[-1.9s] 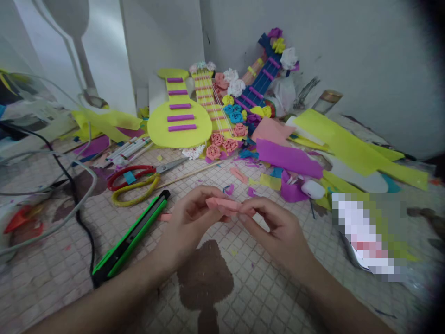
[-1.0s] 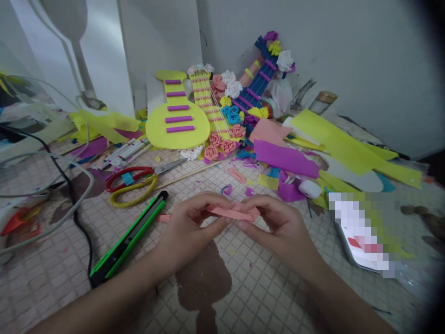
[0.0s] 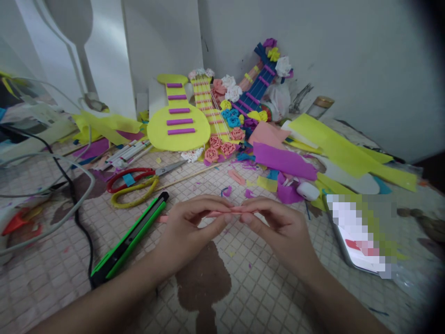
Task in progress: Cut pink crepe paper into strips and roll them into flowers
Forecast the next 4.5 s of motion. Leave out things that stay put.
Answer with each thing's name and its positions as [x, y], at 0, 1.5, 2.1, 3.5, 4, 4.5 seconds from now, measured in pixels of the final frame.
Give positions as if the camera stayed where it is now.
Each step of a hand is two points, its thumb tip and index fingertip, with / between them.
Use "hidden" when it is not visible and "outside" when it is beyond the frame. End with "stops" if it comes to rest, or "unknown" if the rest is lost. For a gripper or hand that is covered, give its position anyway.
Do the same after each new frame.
small rolled pink paper strip: [228, 212] [233, 210] [230, 212] [232, 192] [184, 201] [177, 198]
left hand: [232, 217]/[236, 216] [228, 216]/[225, 215] [232, 214]/[234, 213] [163, 162]/[170, 162] [158, 212]/[160, 196] [157, 210]/[161, 196]
right hand: [244, 217]/[241, 212] [251, 207]/[253, 204] [244, 211]/[245, 208] [244, 192]/[244, 201] [194, 193]/[197, 199] [183, 193]/[186, 195]

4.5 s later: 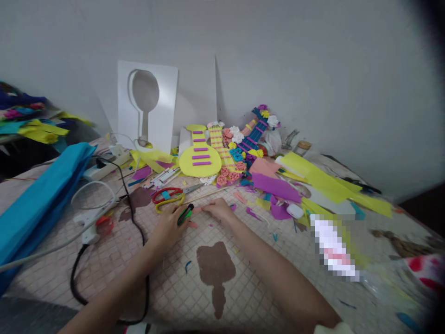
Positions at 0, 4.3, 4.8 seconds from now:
long pink crepe paper sheet: [264, 168] [405, 231] [249, 198]
left hand: [188, 215]/[190, 207] outside/[280, 225] unknown

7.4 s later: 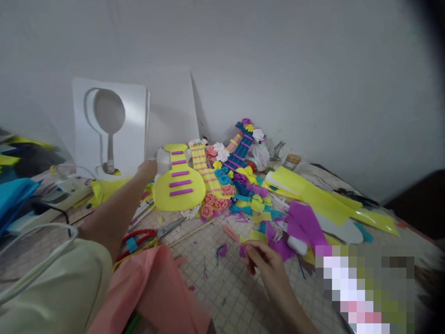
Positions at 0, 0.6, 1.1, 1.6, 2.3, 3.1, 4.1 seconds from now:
long pink crepe paper sheet: [149, 288] [124, 309] [121, 302] outside outside outside outside
left hand: [166, 166]/[164, 162] [158, 225]/[158, 216] [131, 277]/[143, 259] outside outside outside outside
right hand: [247, 244]/[243, 251] outside/[199, 311] [208, 304]/[216, 323] [267, 275]/[262, 271] [279, 291]/[272, 288] [285, 306]/[269, 287] outside

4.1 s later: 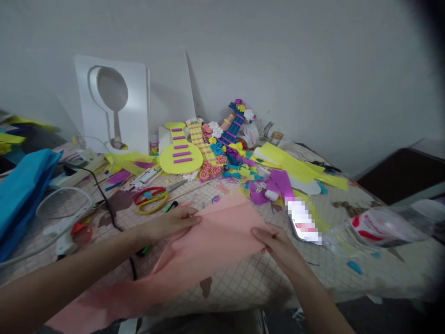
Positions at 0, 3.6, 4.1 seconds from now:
long pink crepe paper sheet: [191, 255] [215, 209] [224, 217]
red and yellow scissors: [156, 196] [152, 185] [181, 212]
left hand: [204, 219]/[189, 229] [141, 180]/[153, 180] [170, 205]/[182, 202]
right hand: [254, 230]/[255, 239] [250, 249]/[247, 248] [206, 225]/[203, 225]

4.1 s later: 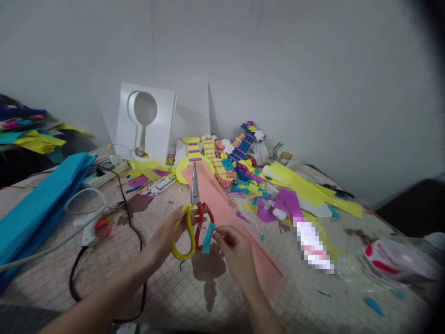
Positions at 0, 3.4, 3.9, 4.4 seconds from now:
long pink crepe paper sheet: [233, 227] [234, 224] [218, 210] [204, 199]
red and yellow scissors: [195, 218] [234, 185] [243, 171] [229, 179]
left hand: [187, 210]/[197, 209] [215, 207]/[208, 207] [204, 180]/[196, 169] [201, 165]/[200, 160]
right hand: [216, 233]/[213, 234] [223, 189]/[228, 188] [232, 173]/[238, 171] [219, 174]/[221, 185]

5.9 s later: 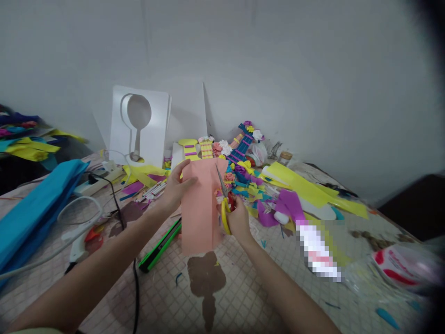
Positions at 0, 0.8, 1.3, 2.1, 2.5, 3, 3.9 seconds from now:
long pink crepe paper sheet: [200, 204] [201, 201] [210, 208] [216, 199] [218, 197] [203, 162] [206, 85]
red and yellow scissors: [225, 203] [240, 199] [234, 210] [255, 204] [264, 205] [232, 222] [232, 224]
left hand: [198, 178]/[190, 160] [193, 176]/[188, 160] [181, 189]/[177, 183] unknown
right hand: [222, 207]/[225, 201] [226, 199]/[235, 202] [221, 213]/[232, 214] [238, 208]/[246, 207] [246, 206]/[252, 204] [220, 230]/[219, 218] [220, 226]/[218, 219]

